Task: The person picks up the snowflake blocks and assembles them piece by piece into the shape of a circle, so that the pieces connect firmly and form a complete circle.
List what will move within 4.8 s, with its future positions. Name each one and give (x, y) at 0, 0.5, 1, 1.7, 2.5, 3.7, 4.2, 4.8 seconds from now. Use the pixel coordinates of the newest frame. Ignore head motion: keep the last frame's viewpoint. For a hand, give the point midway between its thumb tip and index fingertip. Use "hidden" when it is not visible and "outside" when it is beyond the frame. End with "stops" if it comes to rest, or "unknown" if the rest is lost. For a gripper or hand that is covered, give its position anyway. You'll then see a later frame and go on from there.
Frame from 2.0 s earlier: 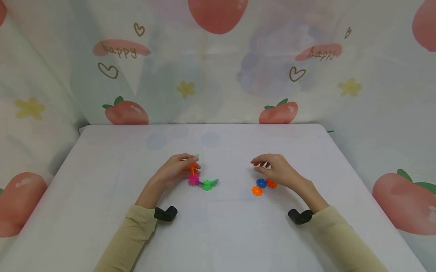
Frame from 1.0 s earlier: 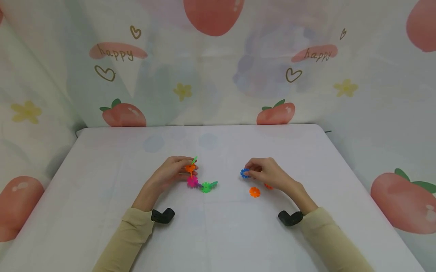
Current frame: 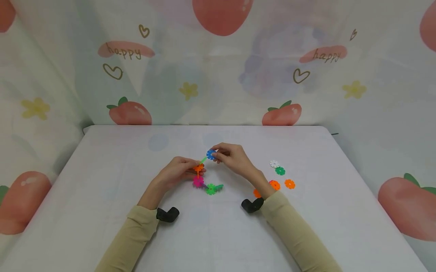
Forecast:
blue snowflake block: (211, 154) (207, 156) (205, 151) (205, 154) (197, 152) (196, 155) stops
white snowflake block: (275, 163) (275, 163) (275, 163) (275, 163) (275, 163) (242, 156) (215, 156) (204, 154)
left hand: (209, 164) (208, 164) (208, 161) (208, 162) (202, 155) stops
right hand: (220, 154) (215, 154) (217, 150) (258, 151) (282, 164) (248, 155) (226, 157) (214, 154)

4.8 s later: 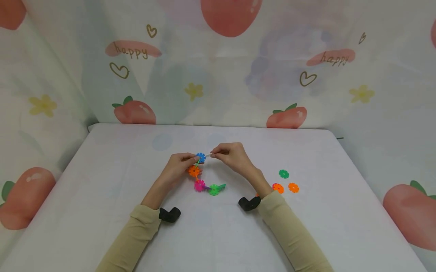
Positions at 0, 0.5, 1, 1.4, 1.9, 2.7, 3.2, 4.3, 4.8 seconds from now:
blue snowflake block: (200, 158) (202, 159) (201, 159) (201, 157) (197, 164) (195, 167) stops
white snowflake block: (208, 156) (208, 157) (206, 156) (206, 153) (201, 159) stops
orange snowflake block: (262, 196) (262, 196) (262, 196) (262, 196) (262, 196) (262, 198) (254, 188) (214, 158) (208, 156)
right hand: (218, 156) (218, 157) (217, 156) (221, 152) (248, 169) (270, 199) (262, 188) (223, 157) (218, 155)

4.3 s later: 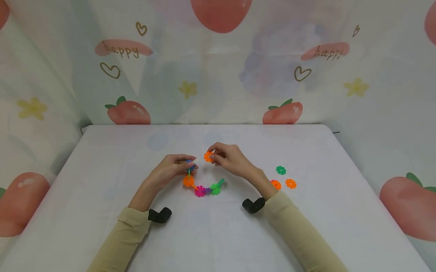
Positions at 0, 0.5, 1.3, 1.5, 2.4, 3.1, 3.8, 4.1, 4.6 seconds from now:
multicolored snowflake block chain: (200, 191) (200, 191) (199, 187) (199, 188) (209, 195) stops
blue snowflake block: (190, 166) (191, 167) (186, 164) (185, 166) (188, 175) stops
white snowflake block: (194, 160) (196, 160) (191, 158) (190, 159) (191, 168) stops
orange snowflake block: (209, 156) (204, 155) (196, 152) (195, 153) (196, 162) (197, 163) stops
orange snowflake block: (276, 185) (276, 185) hidden hidden (275, 183) (253, 173) (220, 163) (209, 161) (206, 161)
right hand: (218, 156) (213, 154) (225, 152) (236, 158) (282, 185) (262, 173) (230, 163) (219, 163) (215, 163)

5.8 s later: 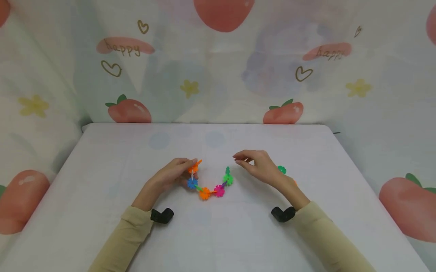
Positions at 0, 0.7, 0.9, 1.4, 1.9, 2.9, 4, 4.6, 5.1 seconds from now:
multicolored snowflake block chain: (219, 190) (219, 192) (219, 191) (220, 191) (219, 192) (219, 192) (221, 192) (223, 189) (225, 178)
blue snowflake block: (193, 184) (193, 185) (192, 184) (193, 184) (193, 184) (192, 184) (194, 186) (194, 192) (201, 188)
white snowflake block: (193, 175) (193, 176) (192, 176) (193, 175) (193, 176) (193, 177) (193, 178) (191, 184) (195, 183)
orange snowflake block: (193, 168) (193, 169) (193, 169) (194, 168) (194, 169) (194, 170) (194, 172) (188, 177) (191, 175)
orange snowflake block: (198, 162) (198, 163) (198, 164) (199, 163) (200, 164) (200, 163) (198, 166) (190, 170) (193, 168)
pink snowflake block: (277, 180) (276, 179) (276, 180) (272, 183) (254, 172) (211, 157) (203, 159) (193, 163) (195, 161)
right hand: (243, 161) (278, 178) (282, 182) (280, 183) (264, 171) (219, 156) (231, 152) (267, 158) (284, 165)

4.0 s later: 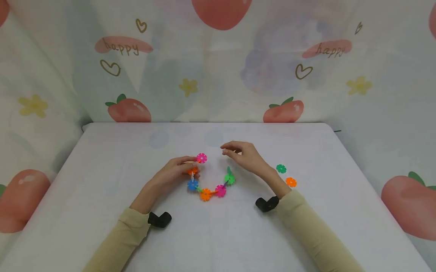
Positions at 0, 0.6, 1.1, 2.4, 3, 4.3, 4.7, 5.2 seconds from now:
multicolored snowflake block chain: (221, 191) (222, 188) (225, 177) (227, 178) (226, 184) stops
blue snowflake block: (193, 185) (194, 191) (200, 187) (202, 189) (199, 192) (200, 193) stops
white snowflake block: (192, 178) (190, 183) (195, 182) (197, 182) (195, 184) (196, 185) (198, 184) (197, 188)
orange snowflake block: (193, 172) (187, 176) (191, 174) (193, 174) (193, 176) (192, 179) (194, 177) (192, 181)
orange snowflake block: (197, 165) (189, 169) (192, 167) (195, 167) (195, 169) (196, 171) (197, 169) (194, 174)
pink snowflake block: (202, 158) (192, 162) (193, 160) (197, 160) (199, 162) (199, 164) (199, 162) (197, 168)
green snowflake block: (281, 168) (282, 169) (282, 170) (231, 157) (208, 158) (205, 160) (205, 158) (202, 162)
right hand: (231, 151) (267, 157) (284, 164) (241, 158) (219, 158) (217, 162) (216, 159) (252, 159)

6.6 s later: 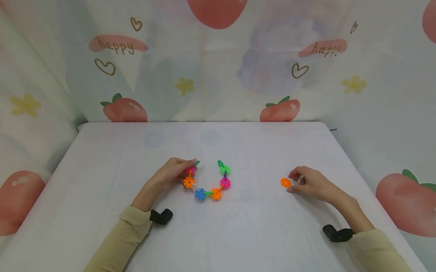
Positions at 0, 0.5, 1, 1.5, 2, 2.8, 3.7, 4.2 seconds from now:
orange snowflake block: (285, 182) (283, 181) (258, 166) (225, 158) (209, 158) (204, 158) stops
right hand: (296, 184) (287, 182) (265, 166) (233, 157) (217, 155) (212, 155) (226, 168) (221, 166)

